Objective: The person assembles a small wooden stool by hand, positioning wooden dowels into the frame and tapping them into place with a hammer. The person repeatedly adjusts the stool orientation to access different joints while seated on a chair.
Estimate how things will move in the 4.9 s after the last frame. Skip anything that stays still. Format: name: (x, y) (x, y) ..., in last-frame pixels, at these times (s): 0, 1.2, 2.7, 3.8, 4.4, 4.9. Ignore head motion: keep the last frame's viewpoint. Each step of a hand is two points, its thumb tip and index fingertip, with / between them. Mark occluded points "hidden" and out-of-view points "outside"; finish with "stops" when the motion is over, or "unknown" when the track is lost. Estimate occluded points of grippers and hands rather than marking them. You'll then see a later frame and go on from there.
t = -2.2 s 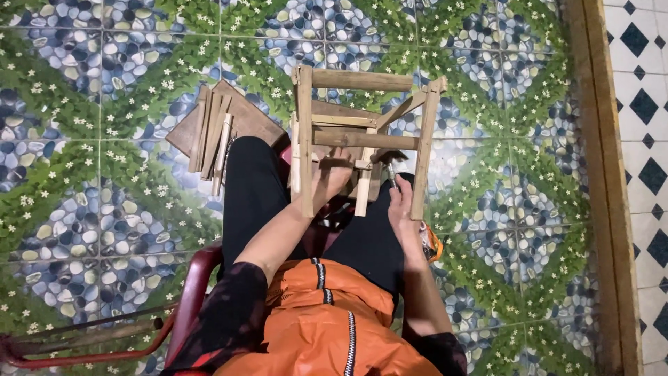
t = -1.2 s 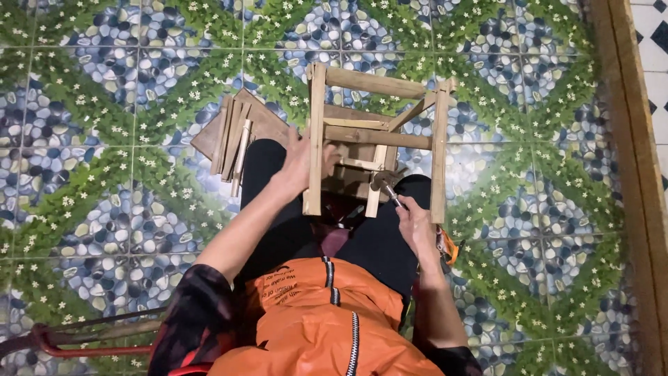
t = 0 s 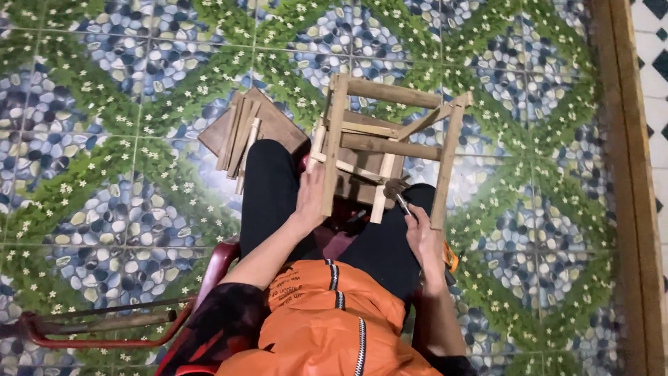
wooden stool frame: (388, 146) (389, 148) (389, 150) (378, 151) (377, 154) (384, 151)
small claw hammer: (401, 201) (415, 181) stops
left hand: (327, 207)/(329, 170) (360, 201)/(375, 177) (354, 195)/(373, 153) (378, 185)/(377, 180) (388, 171)/(383, 166) (379, 192)/(380, 162)
right hand: (408, 218)/(408, 208) (418, 192)/(420, 182) (412, 194)/(412, 186) stops

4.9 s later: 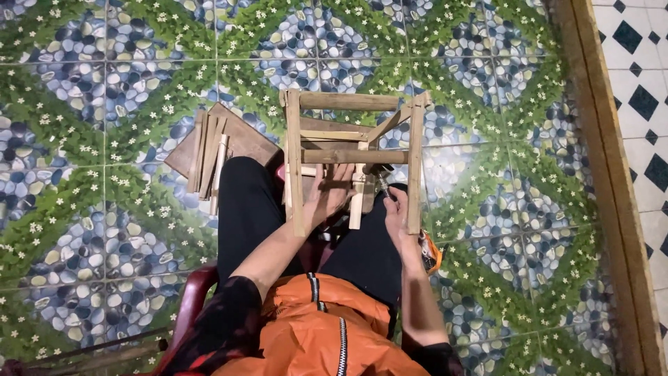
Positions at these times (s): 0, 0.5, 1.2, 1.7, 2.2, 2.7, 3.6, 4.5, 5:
small claw hammer: (385, 184) (381, 185) (378, 186) (386, 184) (382, 186) (379, 186) (370, 186) (378, 186) (376, 186)
left hand: (355, 198)/(352, 168) (334, 178)/(341, 164) (340, 177)/(337, 177) (307, 164)/(328, 159) (300, 173)/(320, 158) (306, 163)/(325, 158) (353, 189)/(351, 167) (348, 186)/(346, 153) (337, 182)/(341, 151)

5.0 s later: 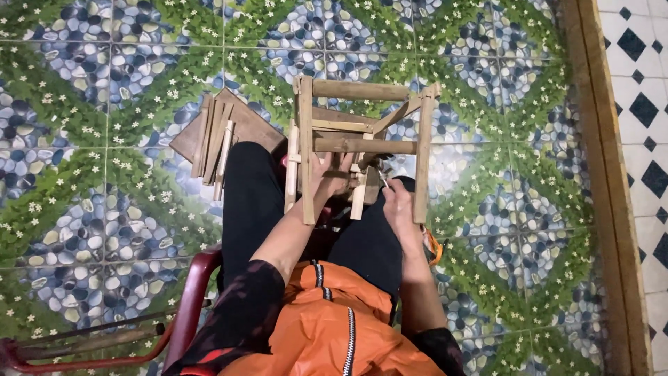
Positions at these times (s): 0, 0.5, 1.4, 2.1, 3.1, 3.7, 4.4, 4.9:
wooden stool frame: (364, 145) (365, 146) (364, 151) (372, 151) (375, 151) stops
left hand: (342, 174)/(347, 143) (311, 159)/(334, 143) (350, 185)/(335, 155) (341, 175)/(326, 144) (343, 168)/(326, 146) (342, 165)/(326, 149) stops

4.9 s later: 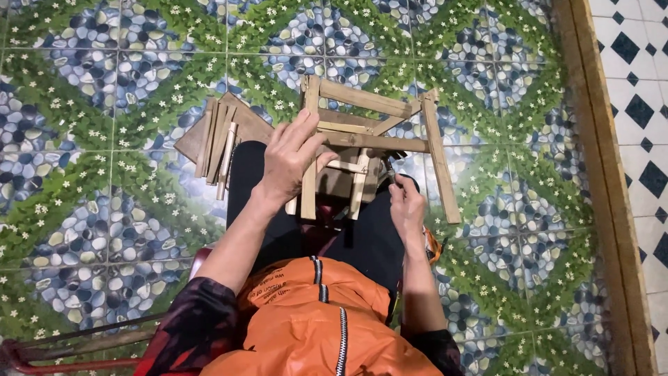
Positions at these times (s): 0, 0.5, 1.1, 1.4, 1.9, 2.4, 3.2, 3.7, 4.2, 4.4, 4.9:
small claw hammer: (391, 172) (387, 173) (381, 175) (383, 176) (391, 174) (390, 173) (380, 179) (387, 175) (394, 172) (382, 176) (386, 175)
right hand: (392, 186)/(394, 177) (391, 188)/(392, 178) (386, 188)/(386, 179) (387, 191)/(389, 183) (390, 187)/(393, 179) (390, 187)/(392, 178) (382, 192)/(385, 192) (391, 187)/(391, 186) (395, 184)/(396, 181) (387, 188)/(388, 186) (390, 186)/(392, 182)

